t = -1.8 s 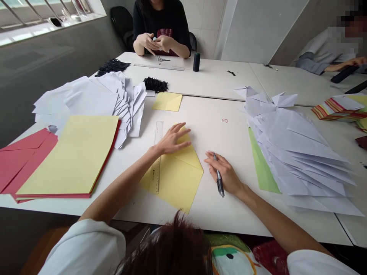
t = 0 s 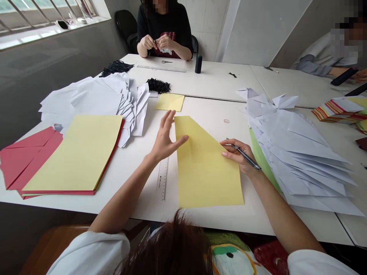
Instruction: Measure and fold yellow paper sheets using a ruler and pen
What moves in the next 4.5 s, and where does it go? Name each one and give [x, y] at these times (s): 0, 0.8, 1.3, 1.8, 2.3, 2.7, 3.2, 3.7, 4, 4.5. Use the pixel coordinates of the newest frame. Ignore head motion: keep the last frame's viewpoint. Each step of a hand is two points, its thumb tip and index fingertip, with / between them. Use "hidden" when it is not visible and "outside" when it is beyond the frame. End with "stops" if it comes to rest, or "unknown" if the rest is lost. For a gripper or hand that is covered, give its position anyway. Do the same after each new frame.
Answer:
folded yellow paper sheet: [206, 167] [195, 158] [299, 111] [316, 144] [312, 150] stops
flat yellow paper sheet: [79, 152] [79, 152] [79, 152] [79, 152] [79, 152] [72, 154] [71, 155] [163, 133] [191, 147] [197, 163]
black and silver pen: [245, 156] [240, 156] outside outside [277, 149] [201, 174] [168, 180] [195, 142] [229, 137] [229, 145]
left hand: [189, 138]/[177, 111] [169, 125]/[160, 113] [162, 122]/[159, 116] [150, 120]/[149, 116] [137, 123]/[133, 116] [123, 136]/[107, 129] [111, 130]/[111, 130] [187, 141]/[188, 128] [177, 133]/[177, 127] [168, 140]/[170, 139]
right hand: [223, 154]/[221, 145] [221, 153]/[222, 150] [332, 120]/[350, 118] [340, 135]/[351, 145] [262, 141]/[261, 137] [191, 169]/[186, 164] [160, 177]/[153, 173] [183, 133]/[182, 135] [210, 132]/[210, 131] [214, 141]/[225, 146]

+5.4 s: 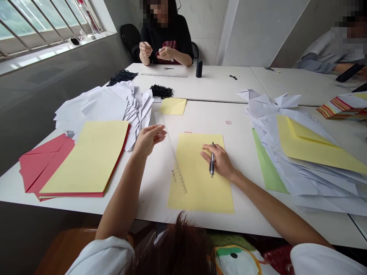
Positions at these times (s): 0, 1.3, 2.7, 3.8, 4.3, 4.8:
clear plastic ruler: [171, 155] [192, 152] [217, 148] [215, 146] stops
black and silver pen: [212, 160] [222, 156] [221, 163] stops
left hand: [165, 127]/[164, 129] [213, 187]/[208, 168] [211, 184]/[211, 169] [212, 174]/[208, 156] [212, 174]/[204, 152] [212, 174]/[204, 153]
right hand: [203, 154]/[202, 151] [211, 160]/[208, 149] [216, 158]/[210, 154] [217, 159]/[210, 155] [216, 159]/[209, 154] [216, 159]/[209, 152]

